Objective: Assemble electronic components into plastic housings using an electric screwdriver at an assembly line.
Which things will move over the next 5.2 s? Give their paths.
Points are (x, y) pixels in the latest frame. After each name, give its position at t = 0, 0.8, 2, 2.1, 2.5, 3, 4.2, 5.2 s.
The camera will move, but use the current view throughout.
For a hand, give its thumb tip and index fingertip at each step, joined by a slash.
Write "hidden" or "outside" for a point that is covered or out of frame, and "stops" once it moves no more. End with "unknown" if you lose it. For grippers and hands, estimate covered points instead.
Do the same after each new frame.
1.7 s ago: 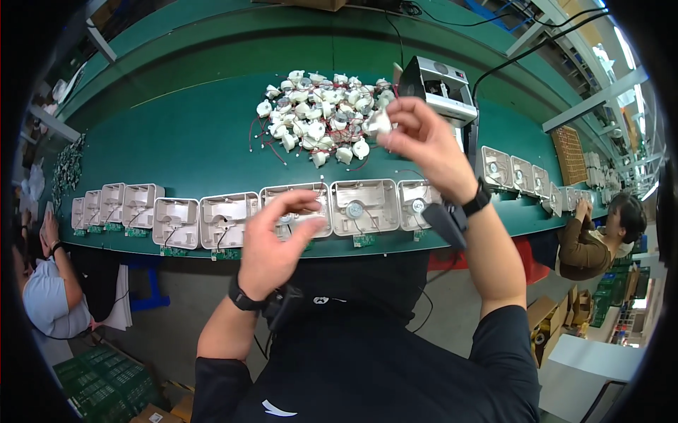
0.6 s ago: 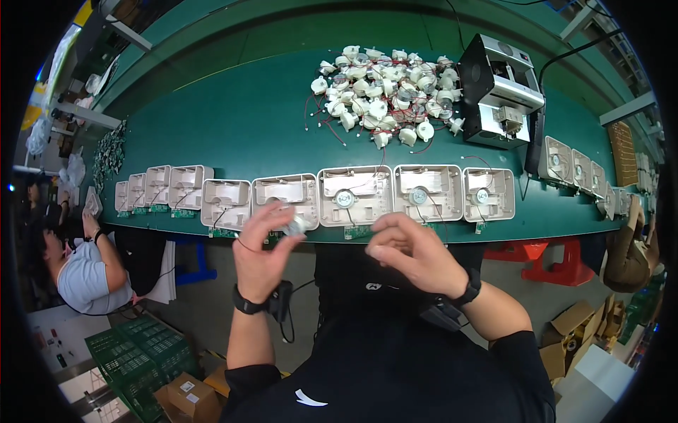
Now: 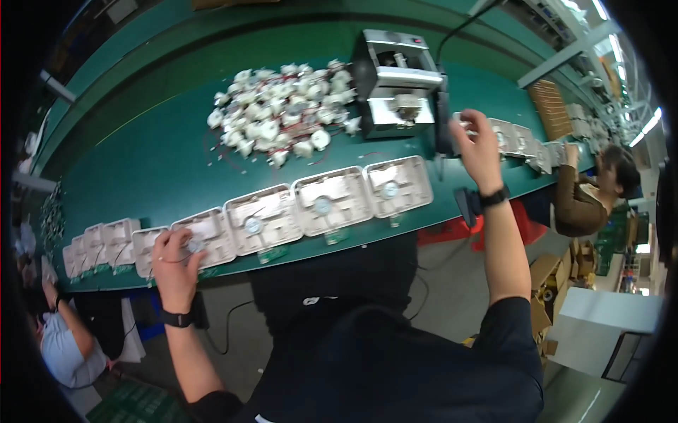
black electric screwdriver: (443, 125) (489, 108) (518, 172) (515, 171) (502, 167) (501, 139) (501, 79) (486, 147)
white plastic housing: (333, 200) (333, 200) (333, 200) (333, 200) (333, 200) (367, 184) (383, 182) (383, 182)
white plastic housing: (262, 219) (262, 219) (262, 219) (262, 219) (262, 219) (293, 202) (304, 199) (304, 199)
white plastic housing: (206, 238) (206, 238) (225, 224) (223, 225) (221, 226) (232, 217) stops
small white motor with wires: (195, 244) (195, 239) (210, 228) (207, 229) (206, 230) (218, 224) (228, 221) (226, 222)
left hand: (199, 253)/(188, 237) (202, 247)/(191, 226) (207, 231)/(192, 201) (205, 230)/(189, 202) (205, 229)/(185, 203) (218, 222)/(195, 199) (227, 218)/(204, 196) (224, 219)/(201, 196)
right hand: (454, 124)/(463, 113) (479, 87)/(481, 83) (491, 157)/(495, 149) (487, 157)/(492, 149) (471, 154)/(478, 149) (471, 127)/(476, 124) (469, 55)/(467, 56) (459, 134)/(466, 131)

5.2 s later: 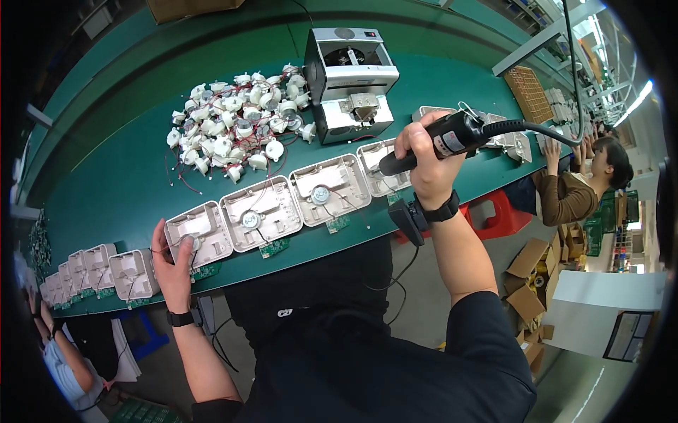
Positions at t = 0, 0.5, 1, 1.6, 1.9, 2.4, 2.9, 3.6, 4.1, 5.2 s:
black electric screwdriver: (436, 141) (434, 65) (427, 157) (402, 155) (443, 91) (411, 152) (416, 113) (421, 69) (326, 178) (411, 137)
white plastic housing: (383, 167) (383, 167) (383, 167) (383, 167) (383, 167) (383, 167) (383, 167) (383, 167) hidden (463, 151)
white plastic housing: (331, 189) (345, 191) (339, 190) stops
white plastic housing: (261, 213) (275, 211) (267, 214) (267, 214) (267, 214) (267, 214) (267, 214) (267, 214) (267, 214) (360, 182)
white plastic housing: (198, 235) (211, 231) (208, 232) (209, 231) (211, 230) (214, 230) (215, 232) (217, 230) (221, 230) (294, 206)
small white motor with wires: (190, 242) (202, 238) (197, 239) (197, 238) (202, 238) (204, 236) (205, 238) (208, 237) (211, 236) (284, 212)
left hand: (187, 240)/(165, 219) (198, 236)/(174, 216) (196, 238)/(177, 218) (196, 237)/(179, 219) (199, 235)/(181, 219) (202, 234)/(184, 218) (202, 235)/(184, 219) (205, 234)/(186, 219) (209, 234)/(188, 217) (281, 211)/(250, 197)
right hand: (411, 128)/(419, 124) (414, 41)/(415, 44) (398, 139)/(405, 132) (364, 149)/(375, 140) (410, 69)/(415, 62) (375, 134)/(381, 125) unknown

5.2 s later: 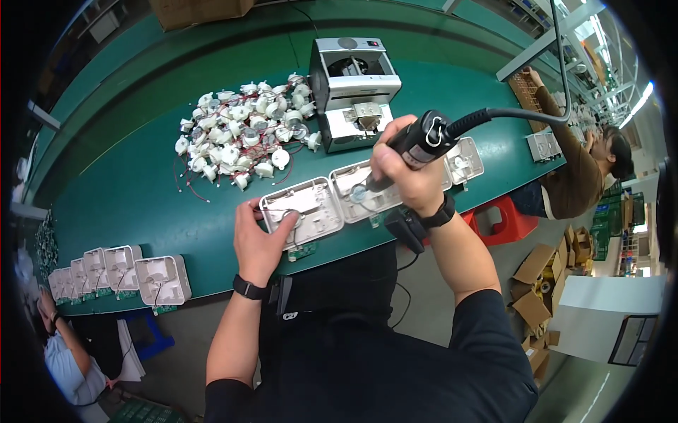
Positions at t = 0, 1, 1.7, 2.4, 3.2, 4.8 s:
black electric screwdriver: (411, 148) (441, 100) (412, 162) (417, 174) (459, 134) (386, 175)
white plastic housing: (462, 161) (477, 162) stops
white plastic housing: (363, 190) (379, 179) stops
white plastic housing: (302, 211) (311, 206) (305, 210) (305, 212) (318, 207) (330, 201)
small white motor with wires: (292, 217) (303, 210) (299, 214) (298, 216) (310, 211) (322, 202)
left hand: (289, 217)/(260, 202) (306, 207)/(279, 190) (307, 209)/(280, 187) (305, 210)/(278, 191) (315, 203)/(287, 185) (329, 202)/(305, 179)
right hand: (377, 153)/(385, 140) (406, 81)/(408, 81) (376, 156)/(387, 147) (382, 165)/(392, 152) (428, 112)/(433, 104) (349, 169)/(360, 158)

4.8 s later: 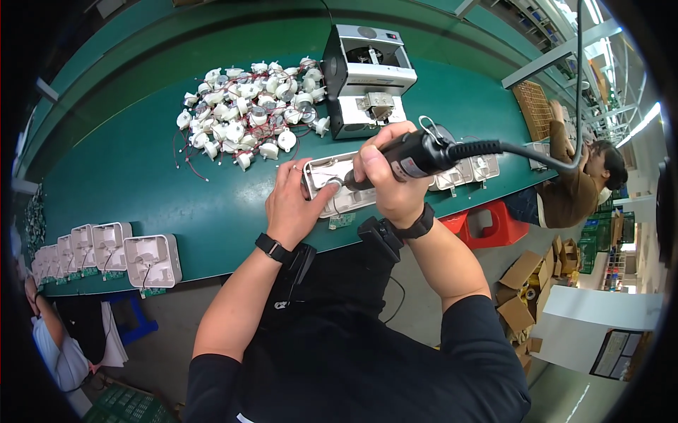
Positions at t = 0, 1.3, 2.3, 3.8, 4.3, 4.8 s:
black electric screwdriver: (403, 160) (341, 163) (268, 224) (455, 110) (448, 194) (427, 109)
white plastic housing: (483, 165) (483, 165) (483, 165) (514, 124) (518, 131) (518, 131)
white plastic housing: (453, 173) (453, 173) (453, 173) (507, 127) (502, 129) (502, 129)
white plastic housing: (385, 170) (385, 170) (385, 170) (477, 122) stops
white plastic housing: (341, 184) (329, 185) (361, 187) (459, 121) (445, 121) (445, 121)
white plastic housing: (153, 261) (153, 261) (153, 261) (153, 261) (153, 261) (172, 261)
small white motor with wires: (334, 185) hidden (444, 126) stops
left hand: (334, 189)/(310, 165) (340, 194)/(313, 161) (292, 274)/(288, 261) (431, 147)/(418, 137) (411, 235)/(392, 216) (206, 296)/(187, 269)
right hand: (366, 151)/(377, 141) (332, 156)/(343, 144) (271, 232)/(283, 207) (507, 126)/(511, 122) (440, 170)/(421, 163) (426, 77)/(421, 91)

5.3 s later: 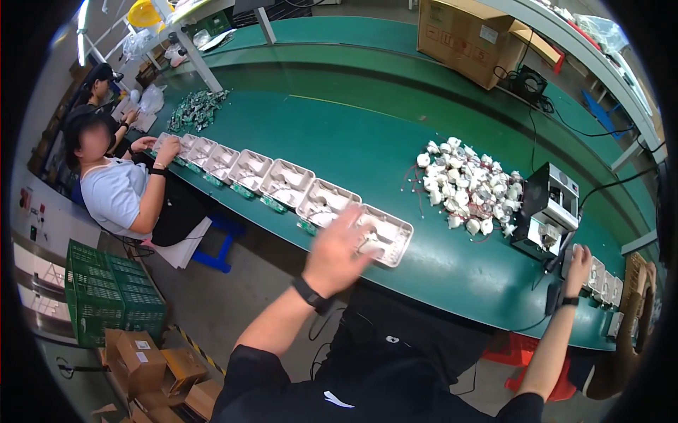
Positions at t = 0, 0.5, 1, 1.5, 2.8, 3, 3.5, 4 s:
white plastic housing: (381, 235) (438, 267) (504, 285) (527, 292) stops
white plastic housing: (328, 205) (384, 236) (473, 266) (503, 275) stops
white plastic housing: (287, 183) (339, 207) (422, 242) (442, 253) stops
white plastic housing: (250, 169) (250, 169) (365, 222) (393, 236) (402, 241) stops
small white motor with wires: hidden hidden hidden hidden (526, 199) (539, 200) (534, 238) (487, 306)
small white motor with wires: hidden hidden hidden hidden (464, 202) (460, 187) (469, 165) (464, 294)
left hand: (374, 250)/(370, 224) (309, 207)/(306, 195) (381, 244)/(379, 230) (384, 232)/(380, 215) (463, 213)/(465, 197) (458, 205)/(460, 193) (468, 156)/(474, 159) (474, 294)/(480, 294)
right hand: (580, 247)/(582, 244) (460, 289)/(474, 272) (520, 293)/(528, 282) (535, 283)/(543, 271) (536, 194)/(528, 200) (555, 197)/(545, 197) (548, 240)/(532, 224) (482, 315)/(492, 298)

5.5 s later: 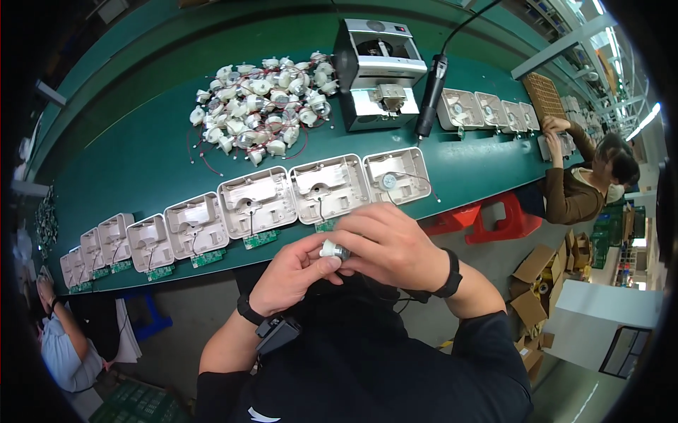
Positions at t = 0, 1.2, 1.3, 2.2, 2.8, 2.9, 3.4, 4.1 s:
small white motor with wires: (334, 251) (319, 195) (319, 195) (320, 192) (321, 190) (321, 190) hidden hidden
small white motor with wires: hidden (220, 120) (220, 121) (215, 191) (247, 210) stops
small white motor with wires: (197, 115) (197, 115) (197, 115) (197, 115) (197, 115) (197, 115) (198, 110) (161, 117)
left hand: (337, 260)/(349, 238) (228, 153)/(229, 131) (230, 153)/(230, 134) (227, 203)/(211, 169) (230, 244)/(224, 227) (214, 233)/(208, 216) (203, 116)/(199, 108) (166, 119)/(167, 106)
right hand: (354, 260)/(340, 233) (334, 217)/(327, 197) (333, 219)/(325, 200) (228, 197)/(216, 162) (255, 213)/(253, 205) (257, 212)/(255, 205) (273, 226)/(263, 212) (288, 231)/(282, 215)

